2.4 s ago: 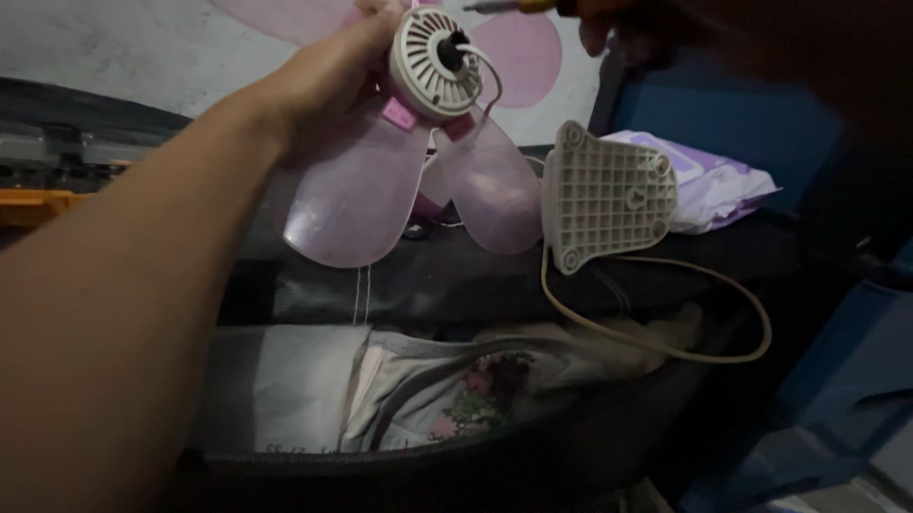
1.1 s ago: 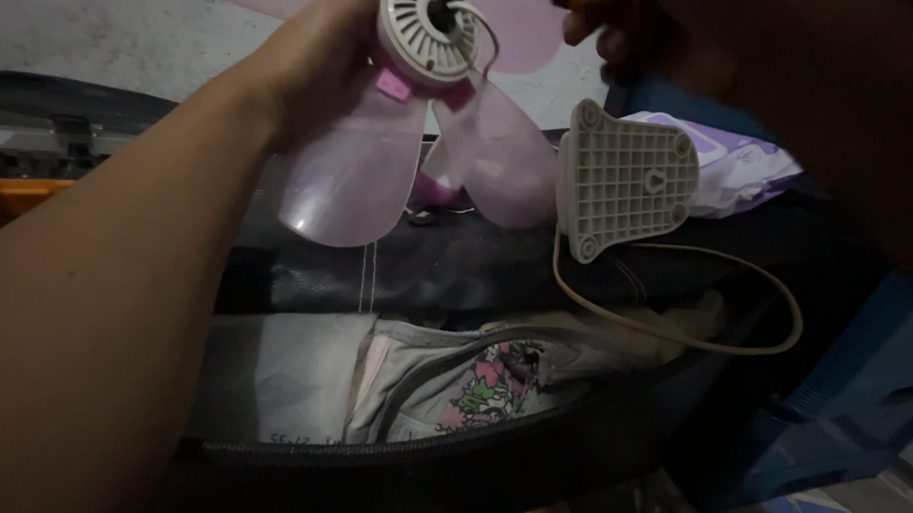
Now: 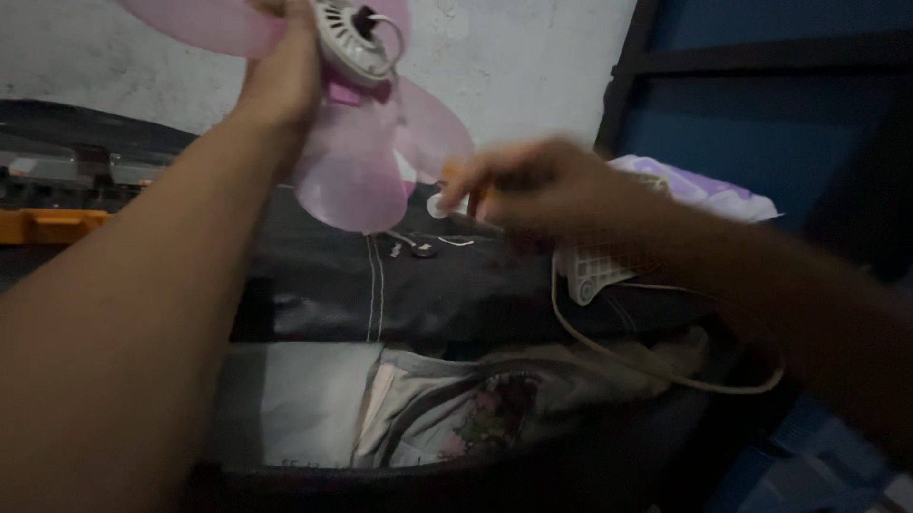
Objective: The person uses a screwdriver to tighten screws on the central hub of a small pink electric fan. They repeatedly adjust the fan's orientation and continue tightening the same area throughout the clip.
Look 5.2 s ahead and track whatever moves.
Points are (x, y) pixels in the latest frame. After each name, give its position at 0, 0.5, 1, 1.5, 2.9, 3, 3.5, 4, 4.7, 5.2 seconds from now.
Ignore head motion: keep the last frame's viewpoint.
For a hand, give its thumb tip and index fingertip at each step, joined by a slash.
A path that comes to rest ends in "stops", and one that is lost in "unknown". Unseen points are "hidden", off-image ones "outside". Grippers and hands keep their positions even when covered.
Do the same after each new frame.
small pink electric fan: (354, 57) (382, 58) (442, 62) (448, 70) (449, 68) (415, 115) (393, 191) (390, 215) (396, 225) (398, 131)
orange and black screwdriver: (468, 182) (463, 238) (527, 227) (636, 105) outside outside (424, 51) (560, 116) (486, 120) (459, 9)
left hand: outside/(339, 14) outside/(376, 19) (388, 7)/(426, 19) (393, 34)/(424, 43) outside outside/(291, 14) (305, 72)/(369, 116) (354, 140)/(416, 144) (357, 151)/(417, 144) (365, 72)/(424, 51)
right hand: (479, 216)/(447, 208) (479, 270)/(448, 261) (527, 258)/(492, 246) (626, 123)/(606, 125) outside outside/(433, 9) (393, 59)/(391, 50) (571, 106)/(557, 101) (488, 98)/(498, 100) (445, 56)/(479, 87)

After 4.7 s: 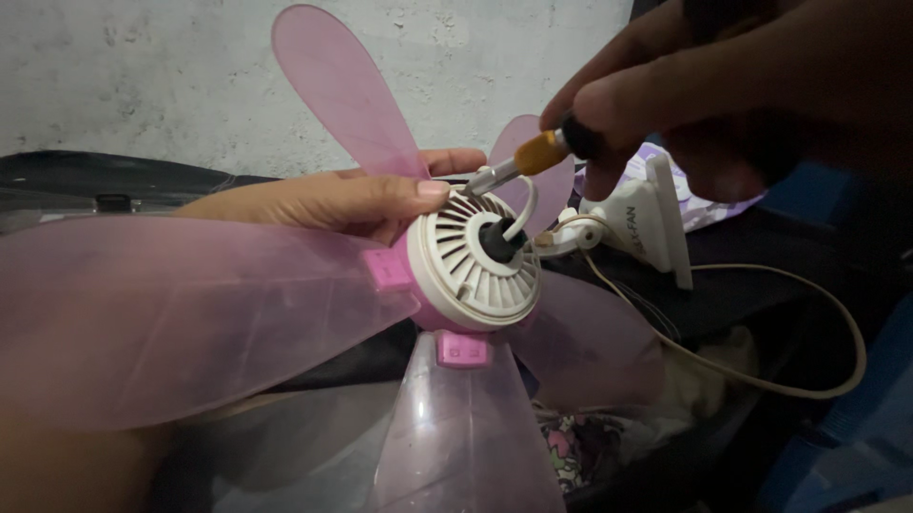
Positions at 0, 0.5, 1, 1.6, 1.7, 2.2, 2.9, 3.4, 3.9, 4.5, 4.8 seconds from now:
small pink electric fan: (474, 265) (467, 157) (465, 194) (460, 195) (464, 195) (465, 199) (454, 205) (459, 204) (451, 202) (449, 208) (454, 203)
orange and black screwdriver: (578, 138) (562, 12) (540, 98) (538, 64) (542, 61) (519, 49) (515, 70) (525, 94) (512, 70) (520, 93) (514, 61)
left hand: (435, 191)/(481, 165) (443, 100)/(482, 57) (433, 140)/(462, 89) (431, 147)/(456, 101) (428, 149)/(449, 103) (433, 153)/(446, 105) (424, 163)/(442, 115) (446, 139)/(458, 149) (442, 144)/(469, 154) (446, 144)/(463, 168) (446, 139)/(460, 153)
right hand: (591, 115)/(585, 110) (549, 74)/(576, 103) (538, 84)/(550, 130) (539, 90)/(558, 98) (538, 96)/(557, 91) (533, 93)/(552, 67) (527, 126)/(477, 119) (533, 146)/(489, 127) (490, 122)/(493, 118) (547, 137)/(468, 133) (511, 102)/(512, 119)

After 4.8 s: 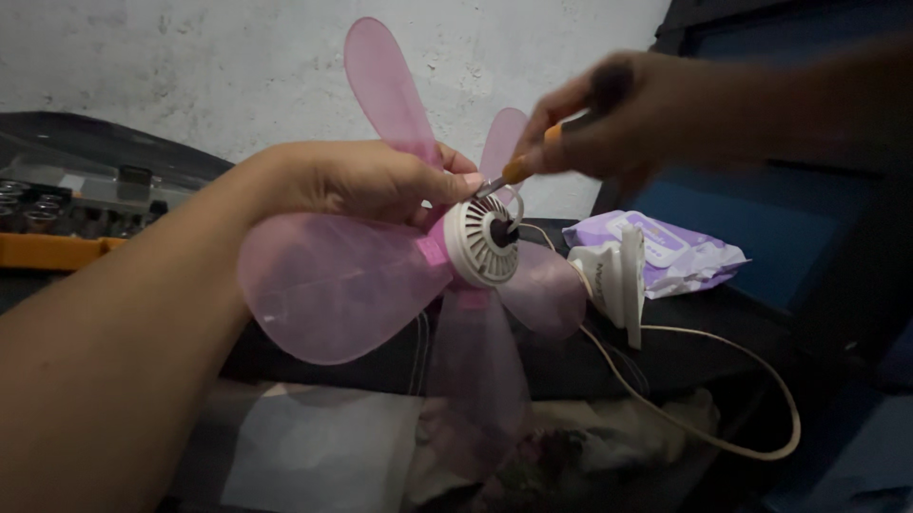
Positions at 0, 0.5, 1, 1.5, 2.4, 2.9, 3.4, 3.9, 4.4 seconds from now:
orange and black screwdriver: (551, 138) (550, 146) (531, 127) (539, 134) (558, 160) (588, 141) (671, 120) (676, 135) (640, 191)
left hand: (484, 190)/(491, 203) (484, 191)/(501, 198) (471, 195)/(494, 194) (467, 198)/(494, 196) (464, 190)/(496, 197) stops
right hand: (544, 169)/(540, 183) (540, 191)/(505, 182) (529, 158)/(529, 171) (555, 148)/(581, 181) (555, 151)/(566, 184) (588, 125)/(610, 153) (682, 92)/(643, 108) (689, 103)/(645, 120) (638, 165)/(661, 195)

